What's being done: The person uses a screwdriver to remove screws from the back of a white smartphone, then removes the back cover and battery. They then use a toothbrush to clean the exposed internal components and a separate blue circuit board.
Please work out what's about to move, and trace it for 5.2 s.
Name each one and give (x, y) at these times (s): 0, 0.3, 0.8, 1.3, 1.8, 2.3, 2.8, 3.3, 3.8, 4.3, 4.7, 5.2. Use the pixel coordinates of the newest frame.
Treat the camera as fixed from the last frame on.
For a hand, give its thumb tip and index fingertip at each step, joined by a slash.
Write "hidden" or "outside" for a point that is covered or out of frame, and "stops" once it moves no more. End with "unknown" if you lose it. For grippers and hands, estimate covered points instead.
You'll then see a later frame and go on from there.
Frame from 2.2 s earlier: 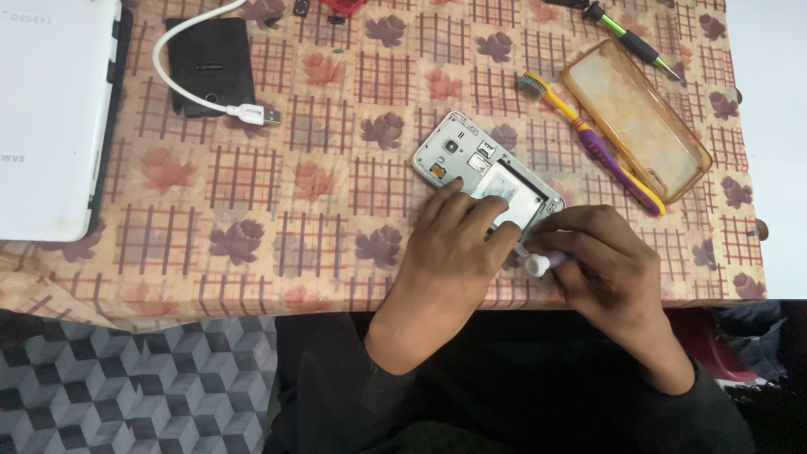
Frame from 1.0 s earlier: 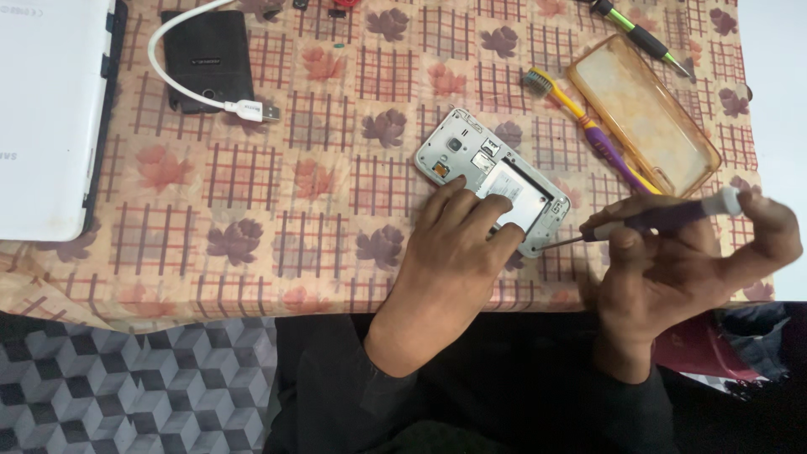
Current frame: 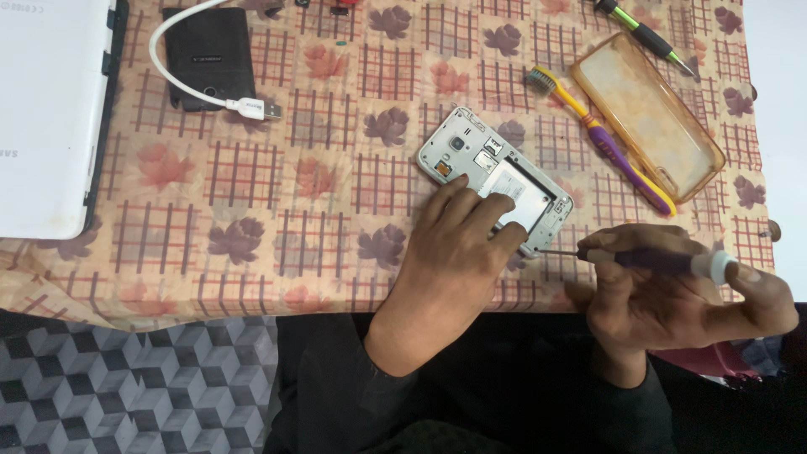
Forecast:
purple and white screwdriver: (643, 259) (646, 250) (647, 254) (645, 259) (644, 261) (644, 265) (650, 259) (648, 254) (603, 227) (606, 220) (603, 251) (726, 230)
left hand: (498, 241)/(511, 234) (497, 242)/(509, 233) (500, 245)/(511, 234) (499, 246)/(511, 234) (499, 246)/(510, 235) (497, 245)/(511, 235) (502, 252)/(509, 234) (513, 259)/(531, 243) (507, 255)/(527, 247) (514, 251)/(523, 241) (519, 250)/(524, 236) (490, 273)/(479, 240)
right hand: (611, 242)/(708, 269) (619, 238)/(716, 260) (616, 240)/(729, 254) (614, 239)/(719, 263) (611, 243)/(712, 267) (611, 244)/(712, 270) (623, 237)/(729, 265) (618, 237)/(722, 261) (575, 233)/(672, 193) (592, 229)/(675, 196) (574, 251)/(668, 206) (673, 224)/(792, 218)

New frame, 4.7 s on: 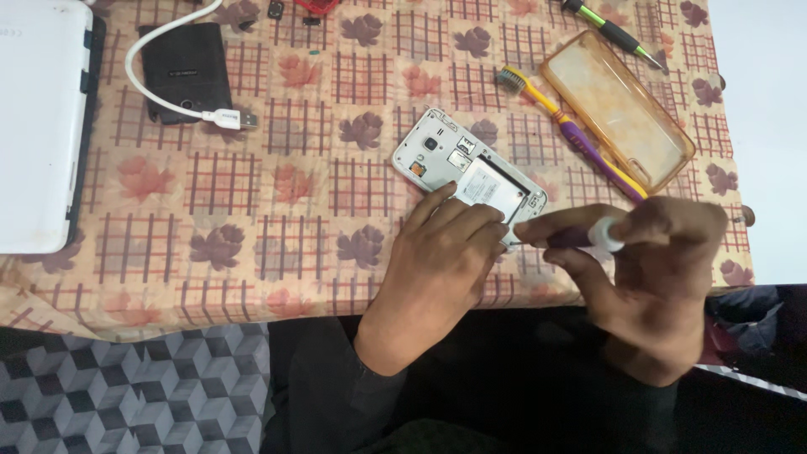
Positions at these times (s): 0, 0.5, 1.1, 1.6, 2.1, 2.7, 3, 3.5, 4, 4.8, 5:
white smartphone: (470, 178) (459, 178) (429, 178) (435, 211) (433, 207) stops
purple and white screwdriver: (570, 237) (689, 212) (704, 233) (578, 144) (555, 137) (542, 165) (541, 161) (537, 167) (536, 169) (569, 94) (572, 93)
left hand: (498, 243)/(503, 230) (471, 266)/(459, 235) (443, 233)/(428, 190) (462, 236)/(465, 197) (494, 252)/(488, 208) (503, 248)/(488, 196) (501, 244)/(489, 196) (504, 248)/(485, 197) stops
right hand: (546, 239)/(623, 190) (641, 210)/(748, 197) (713, 229)/(806, 222) (557, 148)/(564, 128) (543, 142)/(545, 123) (519, 183)/(514, 171) (514, 175)/(508, 166) (513, 181)/(511, 168) (514, 180)/(507, 167) (560, 89)/(613, 46) (568, 93)/(620, 49)

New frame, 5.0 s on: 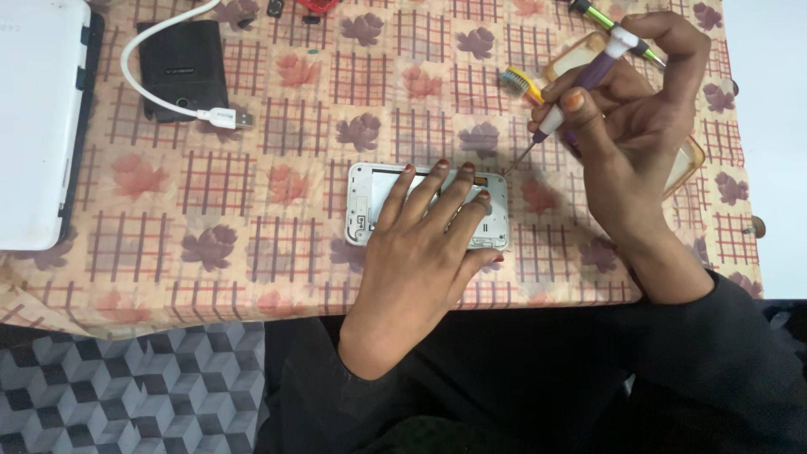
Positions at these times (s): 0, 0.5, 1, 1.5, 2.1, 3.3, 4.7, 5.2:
purple and white screwdriver: (575, 93) (575, 94) (572, 97) (570, 98) (555, 113) (562, 128) (558, 141) (570, 115)
right hand: (571, 93)/(626, 48) (572, 91)/(631, 41) (565, 96)/(626, 48) (560, 96)/(620, 50) (539, 118)/(603, 55) (541, 129)/(615, 80) (548, 155)/(592, 101) (542, 143)/(615, 64)

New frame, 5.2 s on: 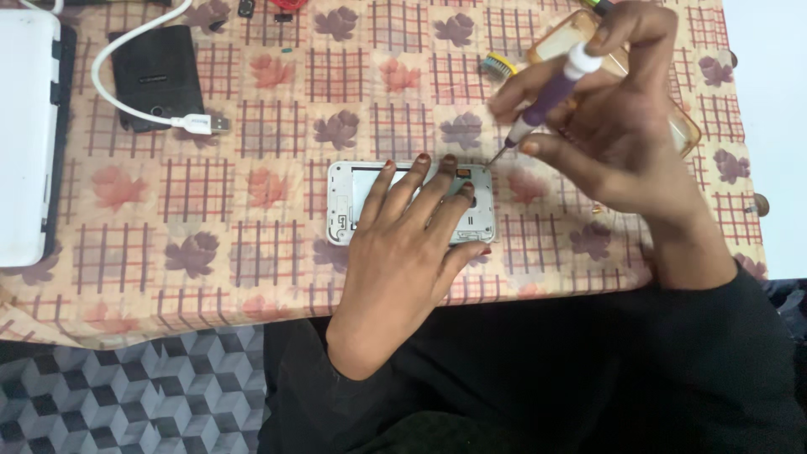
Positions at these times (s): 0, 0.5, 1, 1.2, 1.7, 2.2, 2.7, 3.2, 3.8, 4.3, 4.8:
white smartphone: (411, 203) (411, 204) (411, 204) (412, 203) (411, 176) (422, 180) (331, 158) (402, 184) (408, 186) (419, 176) (287, 118)
purple and white screwdriver: (545, 101) (558, 112) (546, 110) (586, 74) (618, 52) (588, 88) (559, 62) (515, 75) (503, 82) (471, 91) (487, 87)
left hand: (488, 248)/(466, 193) (486, 249)/(464, 195) (476, 251)/(463, 197) (416, 255)/(417, 205) (485, 243)/(462, 215) (429, 250)/(396, 199) (294, 182)/(276, 168) (440, 260)/(399, 215) (396, 120)/(377, 114) (463, 203)/(393, 114) (335, 144)/(290, 67)
right hand: (521, 131)/(584, 45) (524, 126)/(605, 50) (509, 130)/(610, 62) (562, 91)/(670, 21) (611, 81)/(589, 77) (559, 98)/(571, 80) (563, 110)/(547, 85) (512, 117)/(497, 98) (491, 129)/(486, 106) (452, 205)/(433, 120) (490, 103)/(492, 76)

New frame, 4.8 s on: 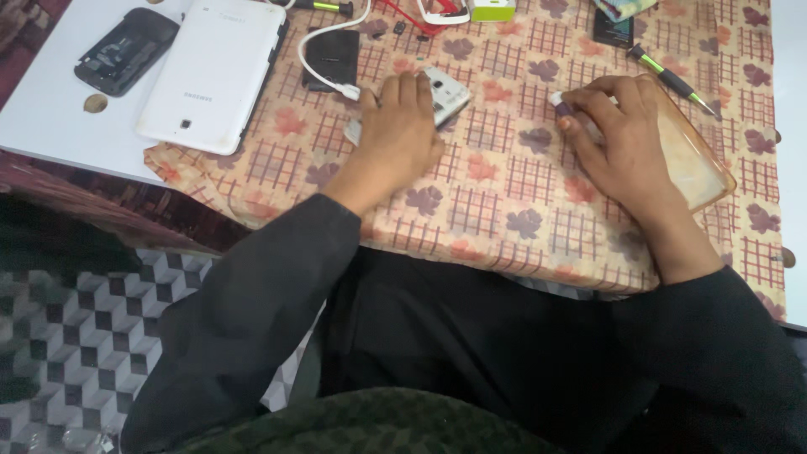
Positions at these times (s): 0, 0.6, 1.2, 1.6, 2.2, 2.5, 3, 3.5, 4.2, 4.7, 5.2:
white smartphone: (410, 107) (362, 51) (357, 44) stops
white Samsung tablet back cover: (212, 73) (212, 73) (212, 73) (216, 58) (215, 62) (202, 64) (193, 52) (280, 60) (494, 127) (485, 132) (482, 135)
left hand: (432, 141)/(417, 77) (415, 57)/(381, 13) (249, 51)/outside (254, 95)/outside (263, 87)/outside (253, 95)/outside (239, 82)/outside (324, 141)/outside (500, 186)/(561, 69) (519, 169)/(524, 84) (358, 87)/(340, 29)

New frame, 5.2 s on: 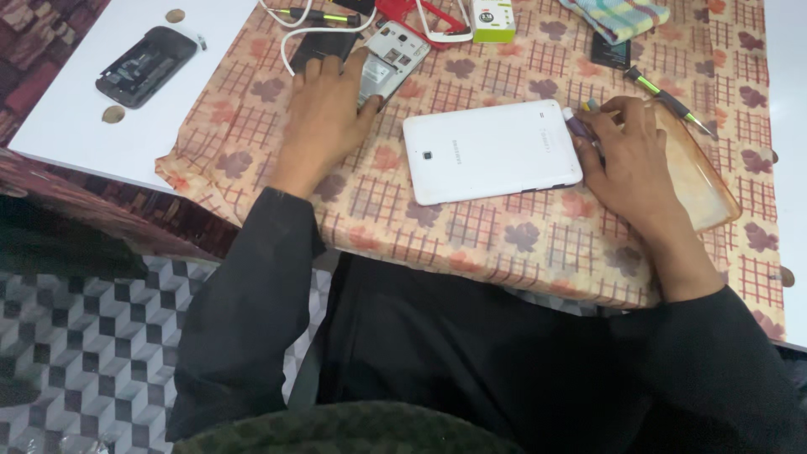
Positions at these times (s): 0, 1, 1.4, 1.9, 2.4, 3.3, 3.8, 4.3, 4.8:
white smartphone: (385, 63) (397, 60) (324, 84) (204, 87) (201, 99) stops
white Samsung tablet back cover: (492, 151) (492, 151) (492, 151) (492, 151) (490, 147) (356, 67) (356, 79) stops
blue circuit board: hidden hidden hidden hidden hidden (482, 185) (488, 188) (492, 190) (501, 187)
left hand: (375, 102)/(360, 49) (399, 98)/(357, 35) (283, 91)/(281, 73) (164, 83)/(146, 73) (515, 215)/(548, 92) (418, 82)/outside (500, 185)/(522, 117) (505, 156)/(540, 102) (497, 64)/(509, 51)
right hand: (581, 145)/(581, 119) (579, 146)/(579, 117) (580, 146)/(582, 116) (580, 145)/(583, 119) (581, 147)/(592, 103) (583, 152)/(577, 128) (600, 150)/(585, 127) (540, 203)/(551, 124) (544, 207)/(569, 119)

